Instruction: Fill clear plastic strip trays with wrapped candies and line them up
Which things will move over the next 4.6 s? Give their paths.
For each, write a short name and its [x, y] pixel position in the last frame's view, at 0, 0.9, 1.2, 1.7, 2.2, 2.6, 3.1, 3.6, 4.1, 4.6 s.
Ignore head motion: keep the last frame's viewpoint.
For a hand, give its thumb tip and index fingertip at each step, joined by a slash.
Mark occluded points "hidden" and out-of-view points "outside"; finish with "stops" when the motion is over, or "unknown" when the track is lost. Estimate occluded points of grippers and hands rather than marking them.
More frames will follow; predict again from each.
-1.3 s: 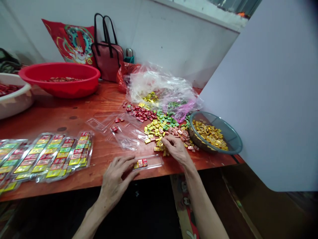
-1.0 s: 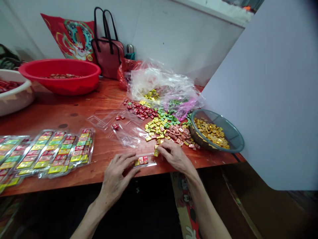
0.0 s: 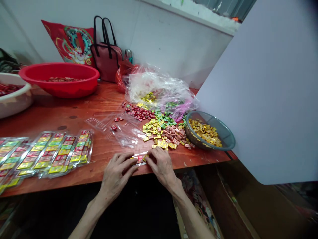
green wrapped candy: hidden hidden hidden hidden hidden [166, 121] [163, 128] [159, 138] [152, 155] hidden
right hand: [146, 158]/[147, 159] [171, 120]/[169, 120] [172, 123]/[170, 122] [171, 123]/[170, 123] [171, 121]/[168, 121] [166, 121]/[167, 123] [164, 125]/[165, 127] [161, 135]/[161, 135] [153, 153]/[151, 157] [147, 160]/[144, 150]

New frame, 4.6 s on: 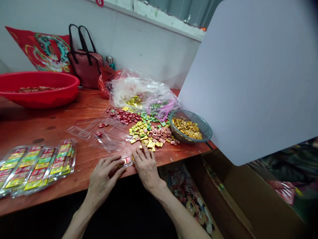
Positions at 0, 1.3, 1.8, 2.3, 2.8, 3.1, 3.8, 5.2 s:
red wrapped candy: hidden hidden hidden [126, 121] [139, 129] [140, 147] [139, 154] [137, 154]
left hand: [126, 168]/[125, 162] [133, 163]/[136, 154] [135, 162]/[138, 157] [134, 162]/[136, 157] [135, 162]/[137, 156] stops
right hand: [134, 161]/[131, 152] [175, 146]/[172, 146] [150, 132]/[149, 133] [126, 124]/[126, 124] [140, 131]/[140, 131] [142, 147]/[141, 147] [145, 150]/[141, 150] [139, 152]/[138, 154]

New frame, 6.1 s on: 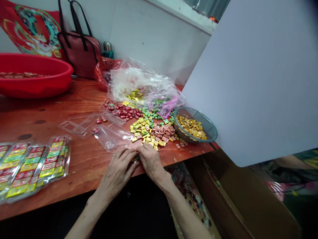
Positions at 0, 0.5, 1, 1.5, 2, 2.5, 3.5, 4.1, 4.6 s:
clear plastic strip tray: [129, 159] [132, 157] [132, 157] [130, 157] [131, 157] [95, 161] [17, 132] outside outside
clear plastic strip tray: [74, 128] [74, 128] [74, 128] [74, 128] [74, 128] [74, 128] hidden hidden [85, 133]
green wrapped candy: hidden hidden hidden hidden [134, 155] [99, 157] [28, 126] [10, 135] [5, 134]
red wrapped candy: [140, 155] [141, 155] [139, 155] [138, 154] [137, 154] hidden hidden hidden [14, 131]
pink wrapped candy: [178, 146] [176, 146] [169, 151] [140, 154] [137, 155] hidden hidden hidden hidden
left hand: [137, 162]/[140, 154] [137, 162]/[142, 156] [137, 162]/[142, 156] [137, 163]/[141, 157] [136, 163]/[137, 158] [95, 166]/[99, 161] [18, 127]/[20, 123] [1, 138]/[6, 132] [49, 134]/[58, 119]
right hand: [139, 151]/[135, 154] [173, 147]/[172, 144] [169, 152]/[166, 150] [144, 155]/[140, 153] [146, 159]/[144, 153] [119, 150]/[115, 147] [101, 135]/[100, 131] [87, 128]/[82, 125] [86, 134]/[85, 128]

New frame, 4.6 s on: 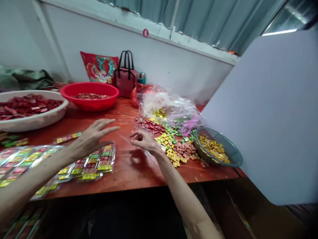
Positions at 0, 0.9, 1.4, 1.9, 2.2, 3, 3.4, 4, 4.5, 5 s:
clear plastic strip tray: hidden [155, 165] [144, 141] [153, 174] stops
clear plastic strip tray: [130, 141] [150, 178] hidden hidden hidden hidden hidden hidden hidden hidden
yellow wrapped candy: hidden hidden hidden hidden hidden hidden hidden [157, 139] [164, 148] [160, 167]
left hand: [112, 139]/[118, 129] [141, 182]/[148, 181] [143, 148]/[144, 149] [146, 177]/[149, 174] [147, 176]/[149, 173] [148, 173]/[149, 171] [148, 173]/[149, 170] [148, 173]/[149, 170] [149, 175]/[149, 172] [149, 176]/[149, 174]
right hand: [131, 142]/[130, 137] [175, 159]/[174, 160] [177, 156]/[176, 154] [174, 162]/[173, 160] [175, 162]/[173, 161] [160, 143]/[159, 143] [155, 134]/[154, 135] [156, 137]/[154, 136] [167, 147]/[165, 145] [162, 165]/[161, 163]

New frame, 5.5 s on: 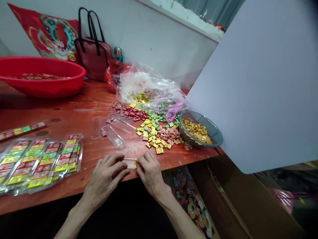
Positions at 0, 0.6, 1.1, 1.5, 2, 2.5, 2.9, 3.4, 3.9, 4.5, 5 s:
yellow wrapped candy: [136, 165] [135, 163] [135, 163] [135, 163] [135, 163] [135, 163] [135, 163] [135, 163] [135, 163] [135, 163] [126, 163]
pink wrapped candy: hidden [179, 141] [177, 142] [158, 156] [142, 162] [136, 161] [136, 161] [136, 161] [136, 161] [136, 161] [130, 162]
red wrapped candy: hidden hidden hidden hidden hidden hidden hidden [133, 117] [136, 119] [143, 160] [135, 161]
left hand: [128, 170]/[128, 168] [130, 171]/[129, 168] [130, 171]/[129, 168] [128, 169]/[127, 168] [128, 169]/[127, 168] [126, 167]/[128, 165] [126, 167]/[127, 165] [127, 168]/[128, 168] [126, 168]/[127, 167] [127, 169]/[129, 166] [128, 169]/[128, 160]
right hand: [138, 164]/[136, 167] [181, 144]/[180, 140] [178, 142]/[177, 141] [161, 157]/[158, 154] [142, 169]/[138, 163] [138, 135]/[136, 137] [134, 120]/[132, 120] [133, 120]/[132, 119] [137, 118]/[134, 120] [147, 158]/[144, 161] [138, 158]/[134, 158]

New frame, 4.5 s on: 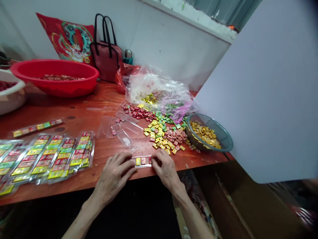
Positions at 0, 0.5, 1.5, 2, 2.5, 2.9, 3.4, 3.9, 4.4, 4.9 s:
yellow wrapped candy: [138, 161] [133, 162] [129, 159] [128, 158] [127, 161] [126, 164] [128, 163] stops
pink wrapped candy: [144, 161] [137, 161] [138, 161] [137, 161] [134, 162] stops
red wrapped candy: [151, 160] [143, 161] [143, 162] [144, 164] [140, 161] [141, 161] [140, 161] stops
gold wrapped candy: hidden hidden hidden hidden [188, 149] [185, 148] [175, 157] [151, 163] [144, 158] [143, 158]
left hand: [135, 168]/[136, 165] [136, 168]/[136, 159] [136, 168]/[136, 158] [138, 170]/[135, 159] stops
right hand: [154, 159]/[151, 162] [146, 158]/[142, 158] [147, 163]/[144, 162] [148, 164]/[145, 164] [179, 166]/[175, 163] [185, 149]/[184, 147] [176, 161]/[175, 157] [151, 166]/[150, 162] [143, 160]/[144, 162] [158, 147]/[155, 146]

